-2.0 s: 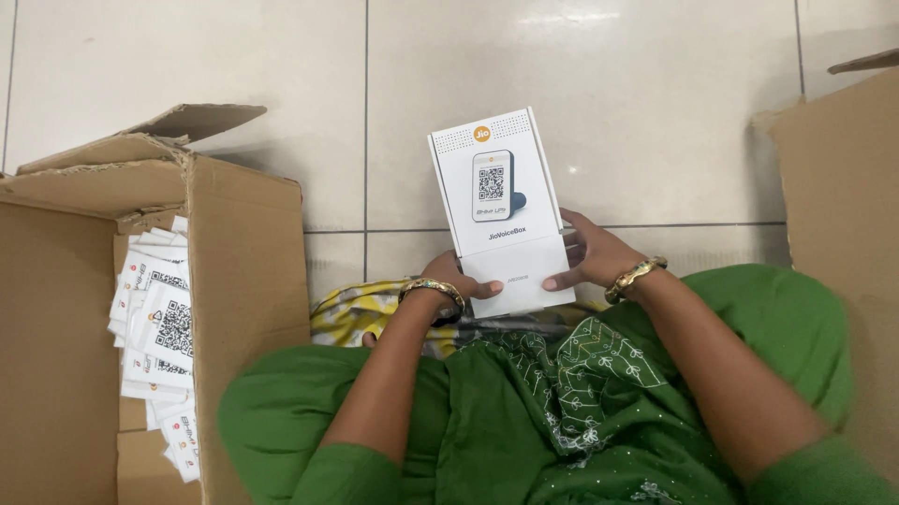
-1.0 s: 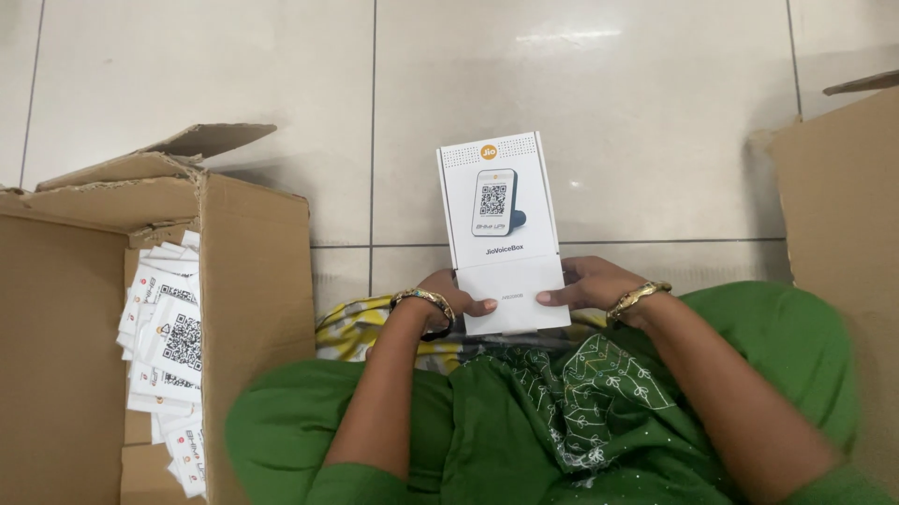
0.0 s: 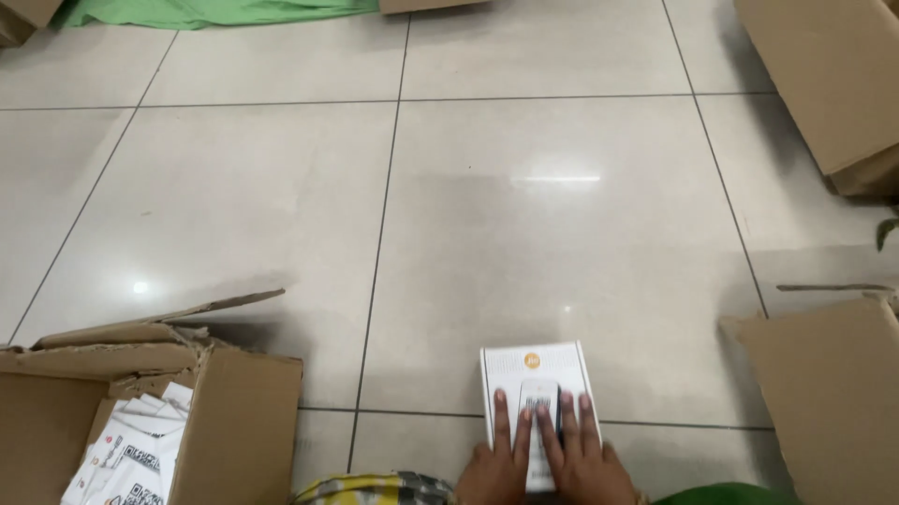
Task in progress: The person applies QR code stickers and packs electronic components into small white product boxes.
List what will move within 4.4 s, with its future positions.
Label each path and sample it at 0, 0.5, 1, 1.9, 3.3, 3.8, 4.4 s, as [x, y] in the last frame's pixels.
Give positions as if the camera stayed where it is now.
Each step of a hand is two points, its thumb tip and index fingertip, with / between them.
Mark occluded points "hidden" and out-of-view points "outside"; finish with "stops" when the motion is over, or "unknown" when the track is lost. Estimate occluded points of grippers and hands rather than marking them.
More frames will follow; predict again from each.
white JioVoiceBox product box: hidden hidden outside outside [519, 402] [524, 388] [507, 387]
left hand: [503, 436]/[522, 395] [393, 473]/[386, 425] outside outside [536, 475]/[528, 429] [534, 472]/[533, 447] [532, 500]/[526, 432]
right hand: [578, 426]/[544, 387] [524, 416]/[516, 376] outside outside [566, 294]/[599, 228] [539, 434]/[528, 393] [531, 417]/[522, 398]

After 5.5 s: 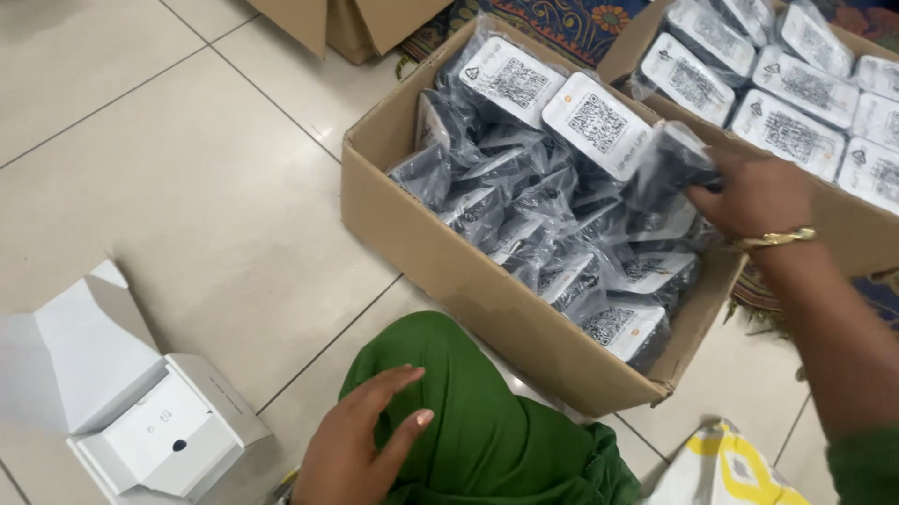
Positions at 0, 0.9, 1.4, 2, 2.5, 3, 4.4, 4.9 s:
white JioVoiceBox product box: [169, 435] [169, 435] [169, 435] [144, 442] [124, 443] outside [137, 449] [86, 477]
plastic-wrapped QR speaker device: [677, 168] outside [123, 456] [118, 457] [108, 459] outside hidden hidden
QR code sticker: outside outside outside outside outside outside [128, 454] [102, 482]
left hand: [422, 414]/[414, 368] [122, 487]/[183, 476] [154, 453]/[125, 444] [210, 490]/[105, 453] [194, 475]/[115, 447] outside [193, 481]/[152, 445] outside
right hand: [688, 200]/[706, 160] outside/[197, 459] [142, 428]/[159, 395] [231, 465]/[168, 358] [162, 462]/[133, 391] outside [134, 287]/[181, 304] [176, 392]/[149, 339]

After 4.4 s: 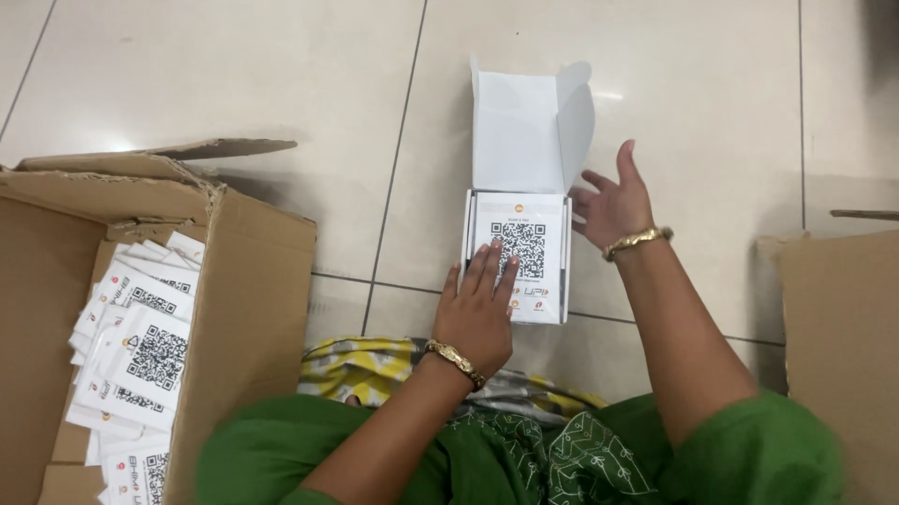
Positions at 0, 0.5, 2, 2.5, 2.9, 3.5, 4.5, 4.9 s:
white JioVoiceBox product box: [517, 255] [527, 255] [521, 268] [545, 329] [666, 33] hidden hidden hidden
left hand: [507, 309]/[510, 257] [491, 269]/[441, 174] [478, 318]/[495, 235] [502, 355]/[517, 313] [556, 198]/[580, 133] outside outside outside
right hand: [627, 142]/[588, 173] [595, 253]/[603, 191] [526, 328]/[539, 248] [557, 353]/[546, 323] [635, 176]/[639, 136] outside/[299, 475] outside outside/[296, 470]

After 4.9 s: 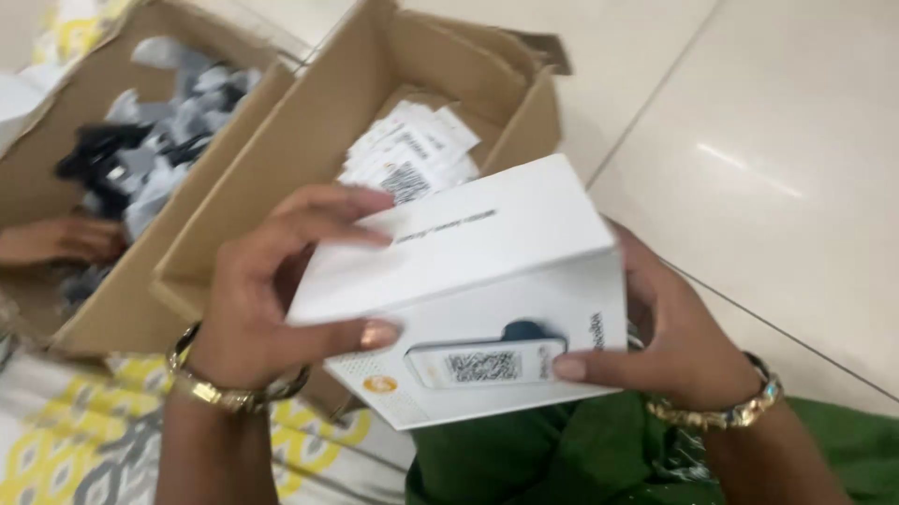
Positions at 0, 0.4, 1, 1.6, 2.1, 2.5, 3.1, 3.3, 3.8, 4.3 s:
white JioVoiceBox product box: [471, 295] [725, 254] [751, 235] [719, 224] [714, 236] [711, 245] [719, 240] stops
left hand: [381, 334]/[367, 239] [711, 266]/[692, 190] [682, 378]/[699, 374] [696, 319]/[710, 285] [698, 317]/[703, 294] [697, 323]/[697, 305] [798, 388]/[821, 350] outside [672, 361]/[680, 337] outside
right hand: [565, 363]/[568, 220] [737, 300]/[734, 310] [799, 294]/[815, 278] [862, 210]/[878, 201] [716, 280]/[724, 249] [710, 270]/[720, 247] outside outside outside outside

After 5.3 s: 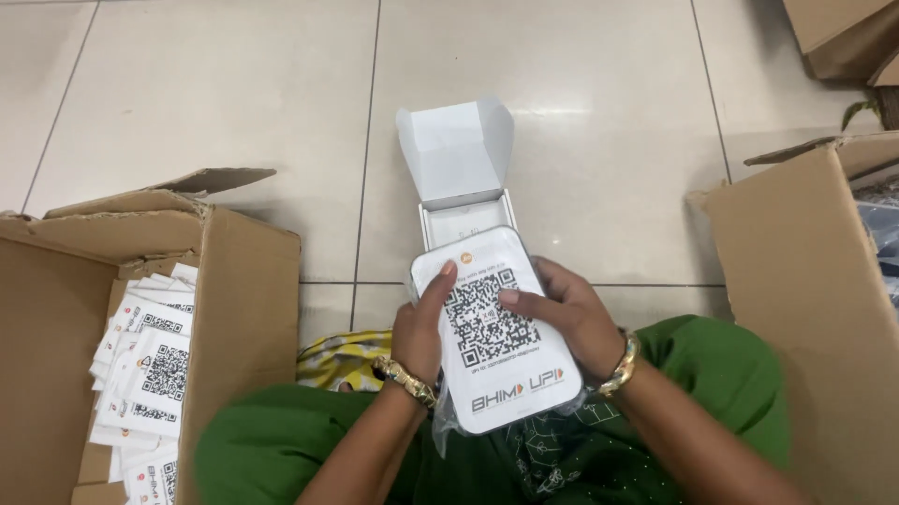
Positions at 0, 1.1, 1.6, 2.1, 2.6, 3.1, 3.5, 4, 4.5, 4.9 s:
white JioVoiceBox product box: [468, 224] [463, 237] [454, 232] [461, 240] [461, 240] [461, 240] [461, 240] [461, 240] [461, 248] [459, 236]
plastic-wrapped QR speaker device: [494, 328] [463, 236] [450, 234] [462, 236] [462, 236] [462, 236] hidden hidden hidden hidden
QR code sticker: [163, 372] [163, 372] [163, 372] [174, 370] [193, 380] [271, 291] [459, 240] stops
left hand: [450, 275]/[473, 288] [464, 302]/[419, 216] [419, 294]/[402, 253] [194, 386]/[109, 388] [194, 394]/[130, 387] [196, 253]/[169, 237] [450, 256]/[416, 204] [478, 297]/[466, 247] [479, 302]/[468, 251] [443, 281]/[415, 269]
right hand: [507, 307]/[501, 273] [501, 293]/[497, 203] [475, 284]/[468, 207] [202, 397]/[204, 369] [207, 409]/[204, 383] [379, 309]/[374, 231] [496, 234]/[504, 215] [512, 142]/[526, 146] [493, 79]/[489, 126] [510, 157]/[495, 137]

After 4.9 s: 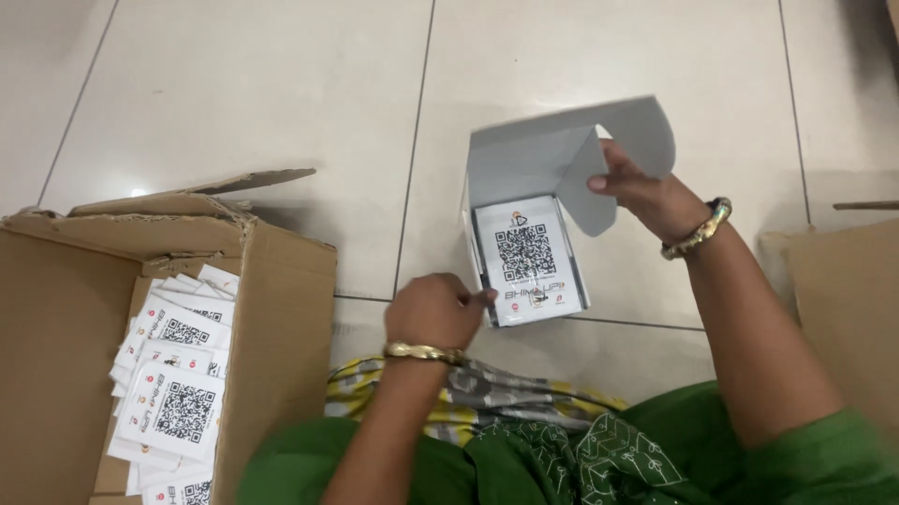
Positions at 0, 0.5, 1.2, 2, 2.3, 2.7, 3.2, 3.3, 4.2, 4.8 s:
white JioVoiceBox product box: [528, 257] [536, 255] [538, 253] [513, 265] [512, 268] [510, 252] [547, 333] [580, 313] hidden hidden
left hand: [501, 301]/[467, 284] [492, 283]/[475, 192] [479, 289]/[478, 211] [494, 333]/[482, 326] [495, 334]/[487, 325] [493, 327]/[498, 241] [526, 361]/[543, 331] [544, 310]/[570, 277] outside outside
right hand: [595, 175]/[571, 148] [590, 245]/[575, 183] [587, 265]/[573, 201] [553, 333]/[560, 299] [554, 335]/[562, 298] [537, 317]/[523, 244] [571, 361]/[558, 331] [605, 328]/[591, 292] [334, 459]/[315, 406] outside

